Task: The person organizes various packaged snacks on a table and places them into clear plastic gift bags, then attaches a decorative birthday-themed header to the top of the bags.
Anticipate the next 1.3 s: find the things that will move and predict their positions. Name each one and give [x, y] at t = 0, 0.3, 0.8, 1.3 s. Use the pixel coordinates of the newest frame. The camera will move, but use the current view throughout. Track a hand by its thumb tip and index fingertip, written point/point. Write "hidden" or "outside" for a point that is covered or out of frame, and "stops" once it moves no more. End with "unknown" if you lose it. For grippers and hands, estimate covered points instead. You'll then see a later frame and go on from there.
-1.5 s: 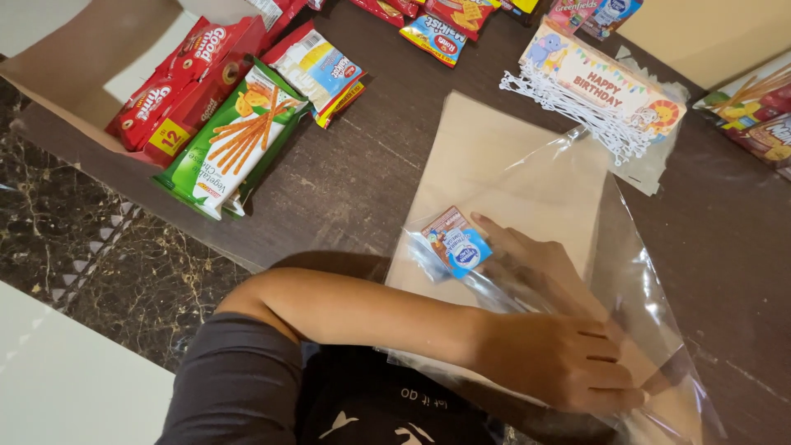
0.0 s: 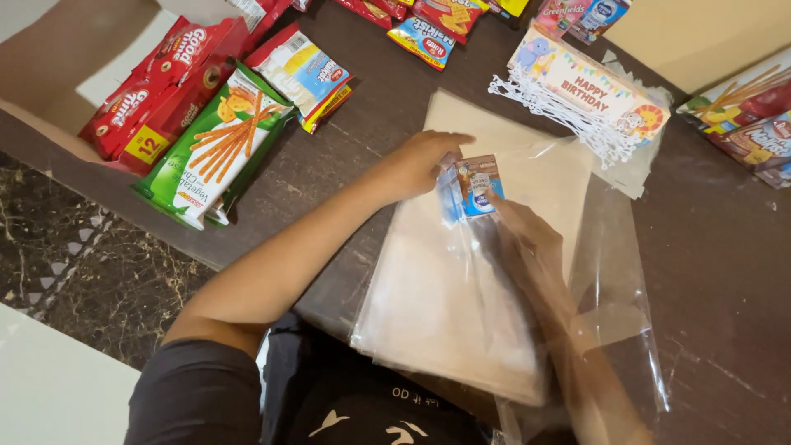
left hand: [437, 166]/[470, 138] [441, 162]/[471, 149] [443, 171]/[473, 163] [440, 182]/[473, 161]
right hand: [493, 227]/[490, 192] [506, 218]/[488, 198] [505, 230]/[492, 211] [497, 253]/[493, 201]

